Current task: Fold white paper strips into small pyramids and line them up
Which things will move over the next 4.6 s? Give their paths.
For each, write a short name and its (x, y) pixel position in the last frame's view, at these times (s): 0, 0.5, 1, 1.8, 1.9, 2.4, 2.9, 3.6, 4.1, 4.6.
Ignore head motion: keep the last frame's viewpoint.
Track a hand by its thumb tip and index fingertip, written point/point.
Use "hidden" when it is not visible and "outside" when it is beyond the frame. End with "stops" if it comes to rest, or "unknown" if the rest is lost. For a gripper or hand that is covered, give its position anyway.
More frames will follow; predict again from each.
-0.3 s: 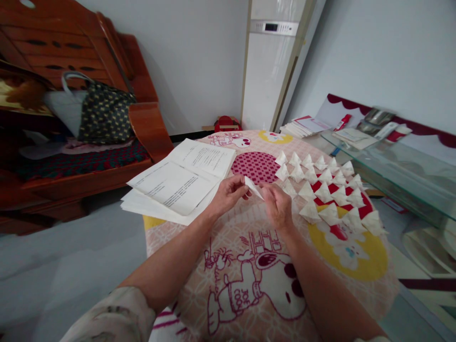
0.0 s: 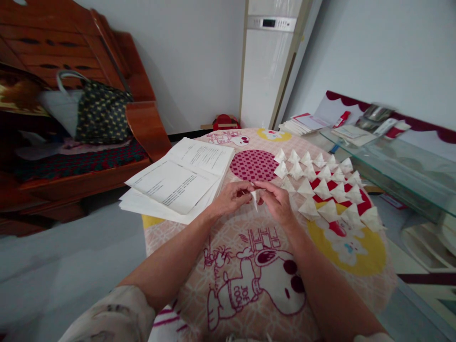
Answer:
white folded paper piece: (254, 199) (253, 201) (256, 197) (260, 198) (260, 198) (261, 198) (256, 198) (256, 201) (262, 194) (253, 184)
right hand: (260, 192)/(253, 184) (256, 196)/(258, 199) (259, 192)/(259, 195) (263, 197)/(267, 203) (263, 197)/(268, 203) (261, 197)/(266, 203) (259, 199)/(258, 199) (261, 193)/(261, 200) (280, 182)/(281, 189) (270, 192)/(267, 191)

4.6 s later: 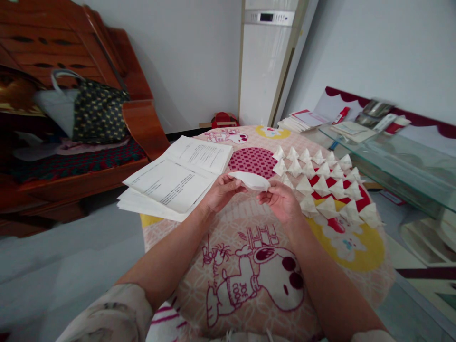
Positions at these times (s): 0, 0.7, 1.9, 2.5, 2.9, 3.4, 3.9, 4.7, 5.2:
white folded paper piece: (251, 181) (252, 198) (253, 201) (256, 205) (255, 200) (256, 200) (256, 203) (247, 187) (243, 190)
left hand: (244, 183)/(244, 180) (255, 199)/(252, 193) (253, 196)/(251, 198) (255, 200)/(255, 201) (255, 190)/(257, 189) (257, 190)/(253, 195) (260, 193)/(252, 197) (246, 176)/(250, 176) (247, 183)/(245, 185)
right hand: (268, 190)/(265, 189) (259, 194)/(258, 191) (255, 194)/(261, 198) (260, 197)/(262, 198) (258, 194)/(262, 199) (260, 191)/(260, 195) (259, 192)/(260, 197) (252, 201)/(247, 205) (248, 201)/(243, 205)

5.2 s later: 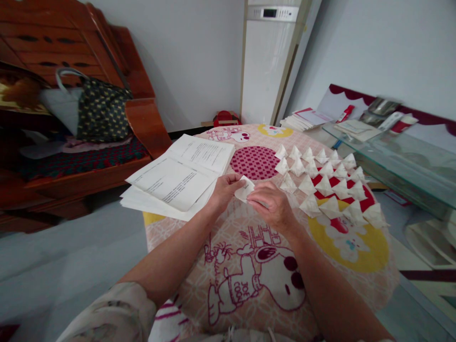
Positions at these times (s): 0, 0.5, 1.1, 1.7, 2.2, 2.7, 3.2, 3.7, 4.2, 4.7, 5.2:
white folded paper piece: (245, 189) (250, 195) (253, 199) (254, 197) (253, 191) (253, 197) (260, 198) (263, 200) (262, 200) (261, 196) (261, 195)
left hand: (249, 181)/(247, 184) (255, 185)/(253, 192) (257, 187)/(251, 197) (256, 186)/(251, 194) (251, 179)/(246, 188) (255, 184)/(249, 193) (248, 175)/(254, 184) (257, 188)/(256, 198) (262, 194)/(252, 199) (263, 192)/(253, 200) (263, 203)/(255, 207)
right hand: (250, 200)/(245, 204) (256, 193)/(255, 197) (260, 193)/(260, 196) (263, 188)/(263, 192) (258, 190)/(261, 198) (257, 191)/(259, 195) (264, 193)/(266, 195) (267, 192)/(270, 194) (266, 191)/(270, 195) stops

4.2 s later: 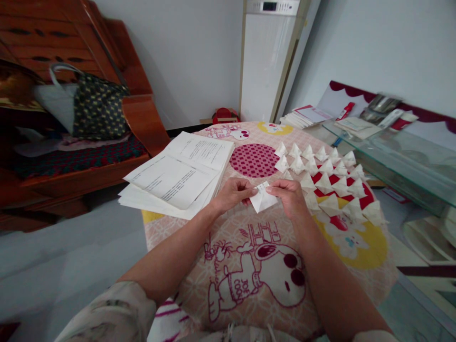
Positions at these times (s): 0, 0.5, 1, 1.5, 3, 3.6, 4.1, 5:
white folded paper piece: (262, 198) (261, 194) (261, 193) (262, 194) (260, 198) (250, 197) (255, 206) (253, 204)
left hand: (262, 192)/(251, 198) (263, 190)/(253, 199) (263, 201)/(255, 205) (262, 205)/(253, 208) (260, 190)/(250, 199) (253, 185)/(245, 191) (259, 197)/(252, 198) (254, 195)/(256, 188)
right hand: (266, 189)/(270, 193) (265, 187)/(269, 191) (266, 186)/(270, 191) (266, 187)/(271, 192) (264, 189)/(269, 194) (260, 197)/(264, 201) (258, 194)/(262, 197) (257, 208)/(264, 213)

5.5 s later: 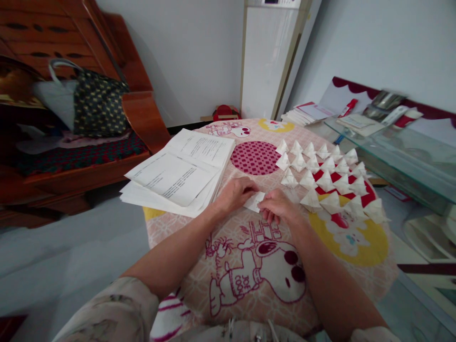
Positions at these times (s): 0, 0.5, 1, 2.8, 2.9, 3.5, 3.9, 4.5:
white folded paper piece: (254, 201) (256, 203) (260, 203) (258, 211) (258, 217) stops
left hand: (253, 192)/(258, 193) (251, 200)/(258, 200) (253, 205)/(260, 209) (253, 206)/(248, 212) (253, 209)/(248, 215) (257, 206)/(251, 209) (250, 210)/(250, 208) (256, 212)/(265, 216)
right hand: (254, 208)/(261, 211) (259, 198)/(264, 202) (270, 196)/(267, 197) (269, 209)/(271, 215) (270, 213)/(272, 218) (268, 211)/(270, 215) (266, 210)/(270, 215) (270, 209)/(273, 214)

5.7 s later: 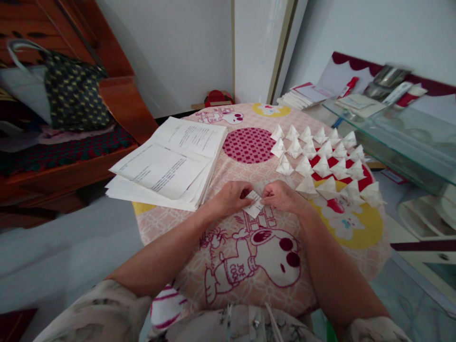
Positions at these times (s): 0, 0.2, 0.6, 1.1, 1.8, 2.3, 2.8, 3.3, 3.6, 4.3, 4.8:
white folded paper piece: (254, 204) (254, 205) (255, 205) (256, 204) (255, 205) (255, 205) (254, 206) (256, 205) (256, 205) (254, 203) (258, 194)
left hand: (250, 201)/(249, 199) (252, 197)/(245, 203) (250, 196)/(245, 201) (250, 197)/(246, 199) (250, 197)/(246, 199) (250, 196)/(246, 199) (249, 197)/(246, 199) (249, 197)/(246, 198) (250, 197)/(246, 199) (256, 194)/(257, 184) (253, 185)/(249, 192)
right hand: (263, 202)/(266, 204) (264, 201)/(266, 204) (264, 200)/(268, 204) (267, 199)/(268, 201) (266, 202)/(268, 202) (265, 201)/(267, 203) (259, 200)/(263, 200) (272, 198)/(272, 199) (264, 195)/(265, 198) (256, 195)/(260, 197) (263, 187)/(267, 189)

